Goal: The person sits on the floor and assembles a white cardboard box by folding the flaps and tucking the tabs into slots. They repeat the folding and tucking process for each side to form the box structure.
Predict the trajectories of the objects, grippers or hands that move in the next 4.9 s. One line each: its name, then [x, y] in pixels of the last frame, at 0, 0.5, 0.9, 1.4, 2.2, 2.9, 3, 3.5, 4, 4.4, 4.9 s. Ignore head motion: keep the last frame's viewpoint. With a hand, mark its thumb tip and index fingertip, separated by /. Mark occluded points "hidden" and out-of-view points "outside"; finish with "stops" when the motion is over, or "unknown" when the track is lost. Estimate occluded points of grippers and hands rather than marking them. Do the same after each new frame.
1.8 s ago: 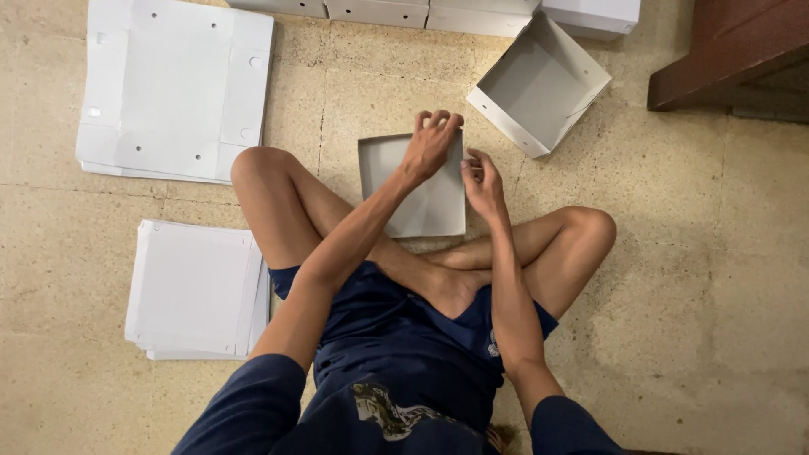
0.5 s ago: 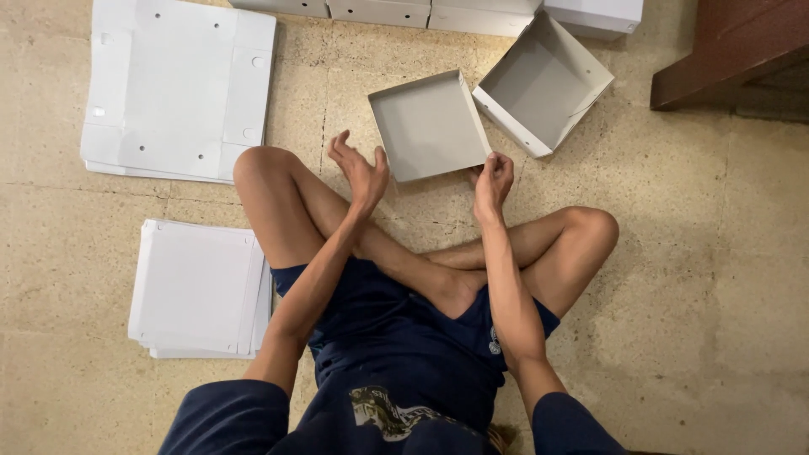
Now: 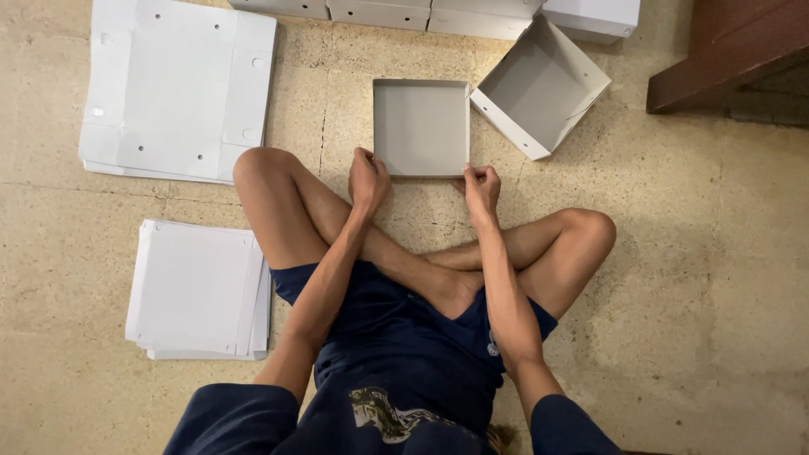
shallow white cardboard box lid: [421, 129] [418, 147] [421, 148] [420, 147] [421, 146] [423, 144] [422, 144] [423, 142] [424, 141] [423, 140] [417, 134]
left hand: [378, 160]/[369, 157] [374, 191]/[364, 191] [376, 191]/[366, 190] [373, 185]/[366, 189] [372, 184]/[366, 188] [377, 185]/[370, 185] [378, 185]/[370, 186] [377, 181]/[371, 182] [377, 180]/[371, 181] [380, 167]/[368, 168] [446, 198]/[445, 184]
right hand: [467, 166]/[469, 175] [466, 183]/[473, 190] [464, 189]/[469, 198] [464, 186]/[469, 198] [464, 185]/[469, 198] [465, 183]/[469, 195] [465, 184]/[470, 197] [465, 182]/[470, 196] [465, 182]/[470, 196] [464, 181]/[470, 195] [455, 180]/[456, 188]

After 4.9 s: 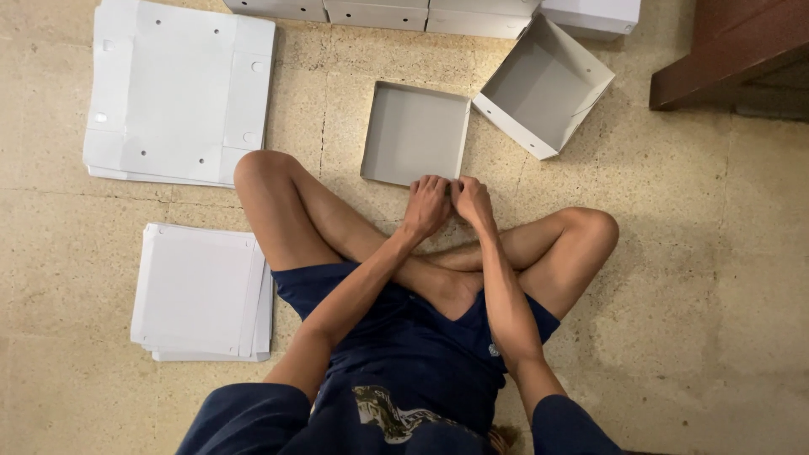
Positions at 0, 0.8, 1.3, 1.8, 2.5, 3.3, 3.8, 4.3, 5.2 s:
shallow white cardboard box lid: [416, 135] [405, 120] [405, 120] [401, 122] [400, 128] [399, 127] [405, 131] [405, 133] [422, 153]
left hand: [446, 199]/[445, 184] [434, 177]/[434, 176] [437, 181]/[440, 174] [436, 180]/[439, 174] [438, 183]/[439, 177] [436, 181]/[442, 174] [439, 186]/[445, 180] [435, 190]/[437, 174] [378, 190]/[366, 190]
right hand: [454, 181]/[456, 189] [453, 172]/[449, 182] [453, 171]/[446, 176] [449, 172]/[442, 176] [450, 172]/[443, 180] [449, 173]/[443, 178] [453, 177]/[449, 185] [443, 181]/[449, 186] [459, 197]/[466, 203]

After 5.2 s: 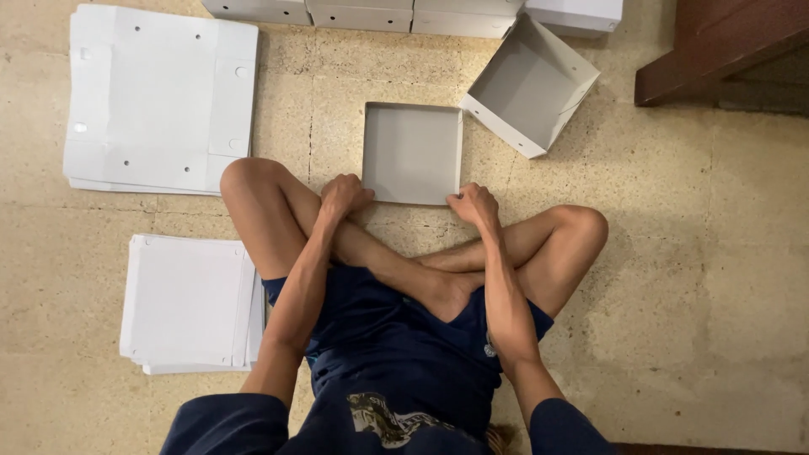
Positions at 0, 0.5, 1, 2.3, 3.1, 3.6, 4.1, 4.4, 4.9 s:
shallow white cardboard box lid: [412, 154] [412, 153] [412, 152] [412, 155] [415, 165] [419, 175] [424, 180] [421, 186] [415, 172]
left hand: [368, 193]/[357, 193] [367, 191]/[357, 192] [367, 188]/[358, 192] [367, 186]/[355, 190] [368, 124]/[362, 127] [376, 132]/[371, 135] [379, 129]/[378, 124] [378, 136]/[387, 136] [367, 133]/[364, 135]
right hand: [450, 198]/[457, 203] [452, 196]/[461, 205] [454, 192]/[461, 202] [450, 193]/[458, 206] [458, 125]/[463, 131] [466, 136]/[472, 140] [469, 141]/[468, 128] [469, 148]/[459, 143] [472, 156]/[467, 148]

